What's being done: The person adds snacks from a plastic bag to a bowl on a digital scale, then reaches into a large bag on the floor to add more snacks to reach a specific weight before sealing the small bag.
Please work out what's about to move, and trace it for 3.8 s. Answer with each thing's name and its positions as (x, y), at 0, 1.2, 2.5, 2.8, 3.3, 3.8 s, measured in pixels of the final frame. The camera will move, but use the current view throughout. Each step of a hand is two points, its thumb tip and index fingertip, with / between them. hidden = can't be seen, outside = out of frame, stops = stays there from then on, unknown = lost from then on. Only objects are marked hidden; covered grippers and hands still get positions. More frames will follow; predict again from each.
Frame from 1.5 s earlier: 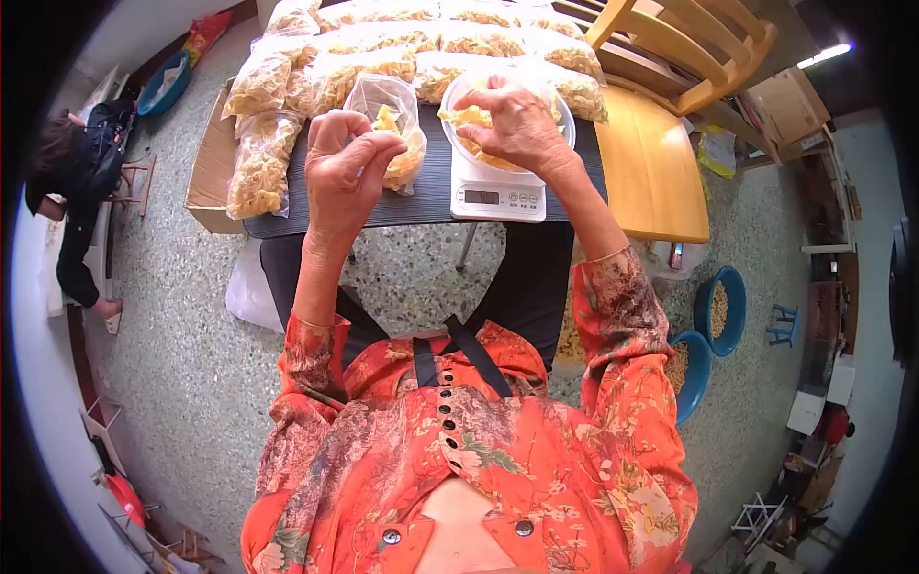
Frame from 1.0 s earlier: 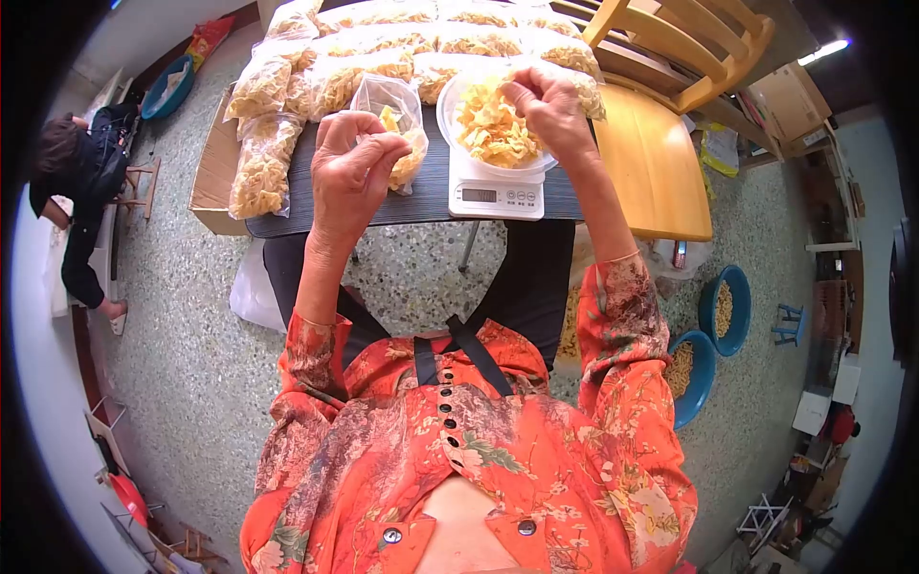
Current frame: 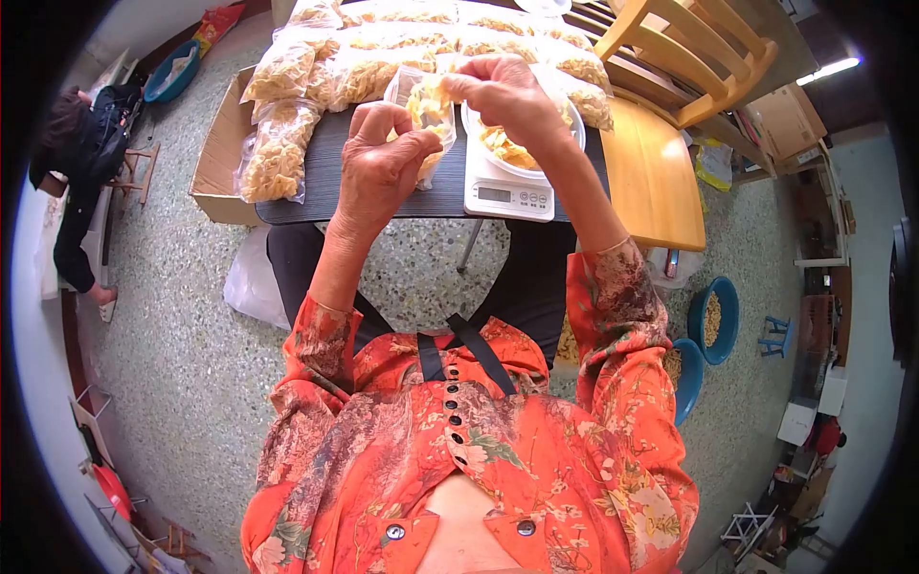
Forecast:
handful of yellow snack chips: hidden (508, 116) (515, 69) (424, 102) hidden hidden
left hand: (431, 149)/(434, 141) (433, 151)/(439, 144) (439, 142)/(437, 129) (445, 145)/(443, 130) (427, 136)/(422, 125) (437, 138)/(434, 128)
right hand: (442, 82)/(450, 93) (509, 122)/(510, 101) (527, 73)/(526, 73) (443, 98)/(438, 87) (547, 148)/(544, 130) (523, 150)/(521, 141)

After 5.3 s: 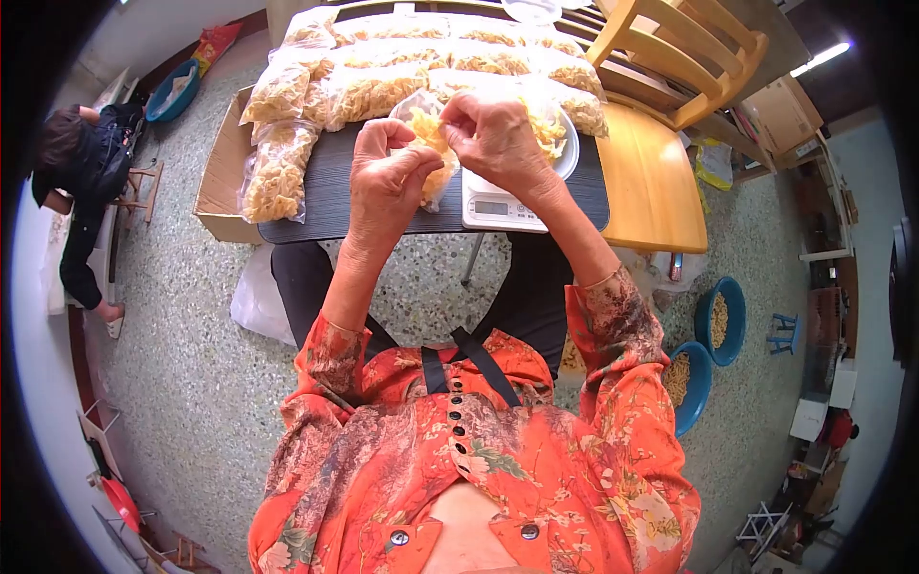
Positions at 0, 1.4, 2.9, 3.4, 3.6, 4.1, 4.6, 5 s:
small clear plastic snack bag: (428, 141) (415, 142) (427, 133) (420, 141) (416, 144) (418, 148) (399, 137) (414, 135)
handful of yellow snack chips: hidden (502, 126) (485, 82) (423, 121) (422, 133) hidden hidden hidden
left hand: (439, 166)/(436, 155) (423, 171)/(423, 159) (442, 166)/(440, 154) (433, 169)/(429, 156) (430, 165)/(425, 152) (436, 170)/(436, 161) (413, 157)/(408, 148) (424, 162)/(421, 151)
right hand: (450, 119)/(452, 116) (509, 145)/(504, 126) (516, 86)/(497, 80) (428, 115)/(434, 119) (434, 119)/(440, 115) (404, 139)/(409, 130) (497, 109)/(499, 105) (545, 138)/(543, 116)

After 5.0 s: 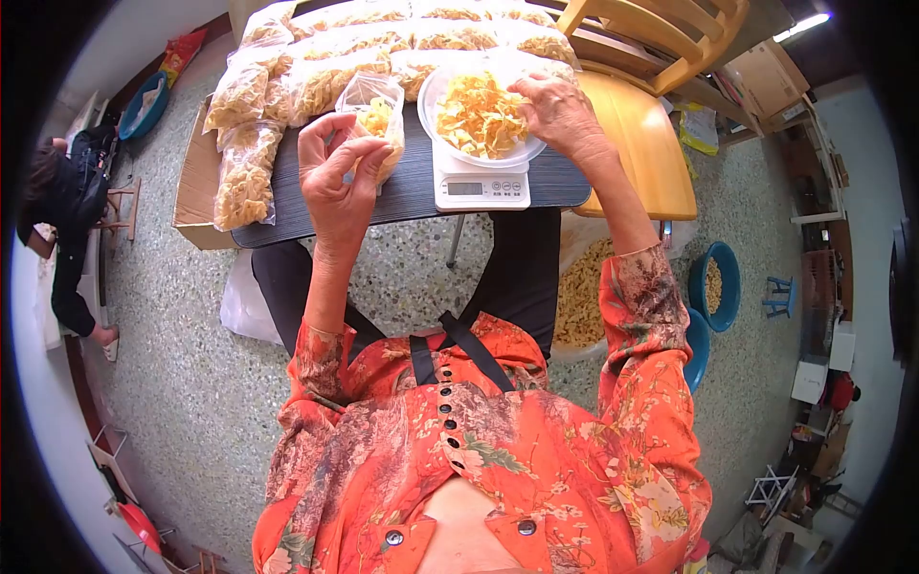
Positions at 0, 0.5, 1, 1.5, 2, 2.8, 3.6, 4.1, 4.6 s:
handful of yellow snack chips: hidden (495, 100) (505, 86) (448, 61) (370, 121) hidden hidden hidden hidden
handful of yellow snack chips: hidden hidden hidden hidden hidden (498, 103) (505, 97) (525, 66) (369, 112)
right hand: (519, 111)/(514, 89) (506, 109)/(505, 99) (514, 77)/(513, 83) (472, 56)/(470, 56) (384, 119)/(386, 116) (502, 107)/(502, 97) (506, 92)/(508, 91) (537, 54)/(524, 51) (379, 102)/(376, 100)

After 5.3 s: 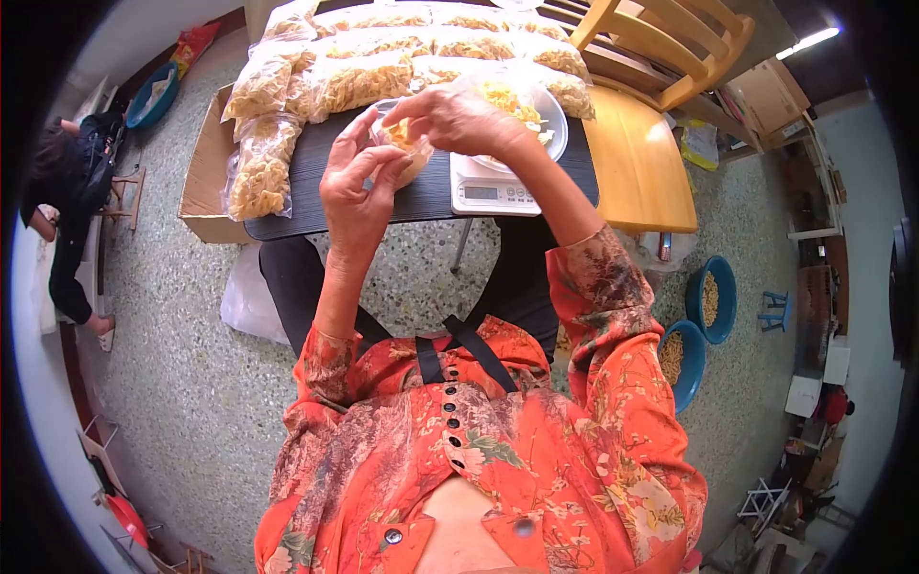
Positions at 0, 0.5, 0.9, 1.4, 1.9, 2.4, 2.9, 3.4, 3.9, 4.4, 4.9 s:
handful of yellow snack chips: hidden (481, 117) (478, 115) (518, 85) (437, 85) (388, 130) hidden hidden hidden hidden hidden
handful of yellow snack chips: hidden hidden hidden hidden hidden hidden hidden (488, 121) (501, 114) (516, 99) (521, 83)
left hand: (402, 161)/(403, 150) (403, 155)/(403, 146) (407, 155)/(407, 146) (410, 152)/(410, 143) (426, 156)/(422, 146) (407, 157)/(408, 145) (391, 150)/(389, 141) (397, 149)/(396, 139) (398, 149)/(396, 141) (409, 145)/(405, 134) (414, 148)/(410, 137)
right hand: (417, 129)/(392, 126) (488, 131)/(468, 108) (484, 132)/(476, 121) (527, 82)/(522, 78) (447, 84)/(446, 85) (403, 132)/(404, 131) (435, 99)/(426, 94) (493, 129)/(487, 109) (506, 115)/(505, 110) (531, 87)/(527, 88) (542, 77)/(537, 76)

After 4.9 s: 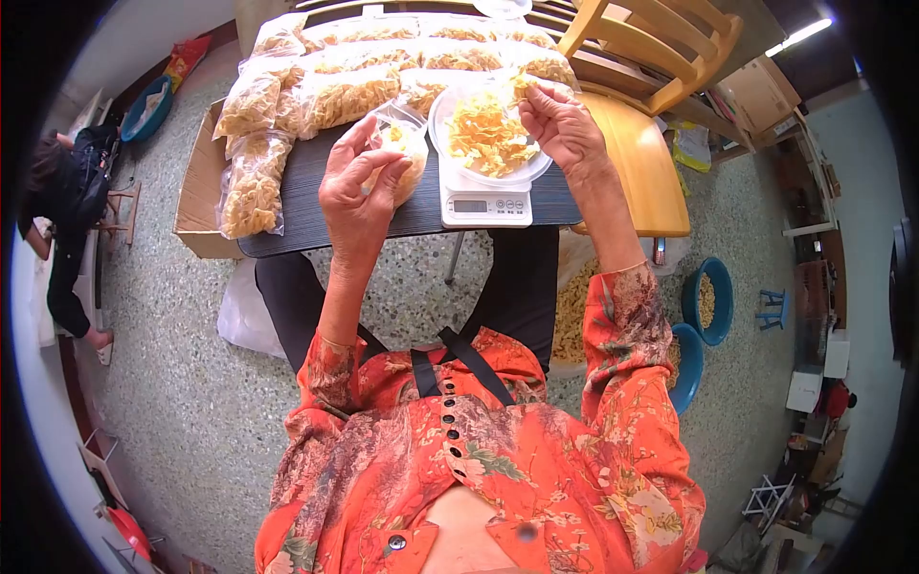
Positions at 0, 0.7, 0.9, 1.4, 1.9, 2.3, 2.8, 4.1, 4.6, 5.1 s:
handful of yellow snack chips: (511, 93) (402, 119) (388, 137) hidden hidden hidden hidden hidden hidden hidden
handful of yellow snack chips: hidden hidden hidden hidden hidden (481, 119) (496, 124) (504, 105) (501, 94) (399, 118)
right hand: (532, 87)/(527, 86) (414, 105)/(410, 106) (394, 130)/(396, 128) (380, 150)/(378, 146) (492, 95)/(488, 87) (481, 121)/(476, 105) (499, 119)/(497, 117) (512, 95)/(513, 97) (519, 80)/(521, 80) (407, 115)/(415, 117)

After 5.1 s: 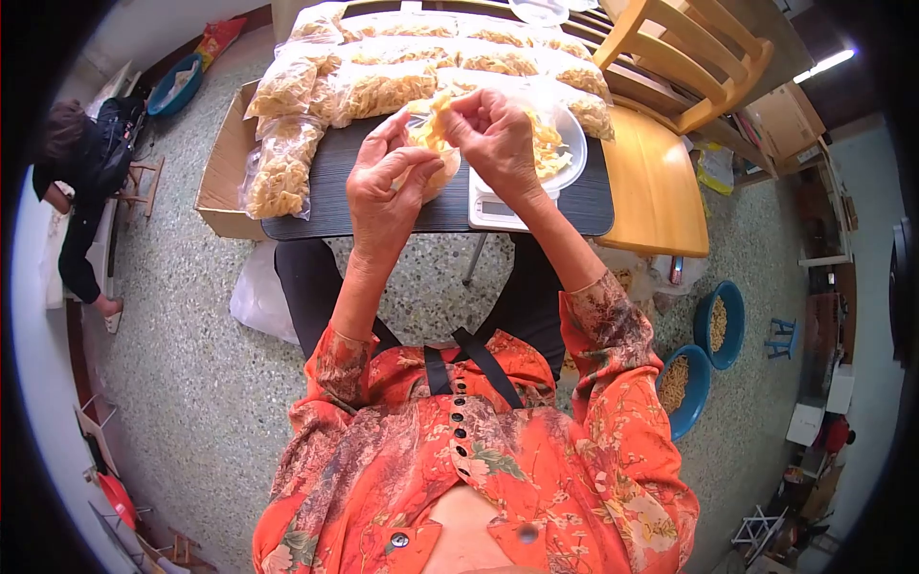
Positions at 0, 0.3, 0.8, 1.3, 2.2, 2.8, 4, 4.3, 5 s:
small clear plastic snack bag: (429, 148) (412, 158) (418, 166) (421, 161) (425, 155) (428, 147) stops
handful of yellow snack chips: (435, 116) (404, 141) hidden hidden hidden hidden hidden hidden hidden
handful of yellow snack chips: hidden hidden hidden hidden (517, 147) (501, 139) (431, 140) hidden hidden
right hand: (444, 114)/(451, 117) (432, 153)/(420, 145) (422, 151)/(409, 150) (432, 117)/(442, 120) (516, 160)/(510, 136) (504, 146)/(504, 137) (444, 152)/(427, 142) (435, 154)/(432, 154) (546, 128)/(541, 118)

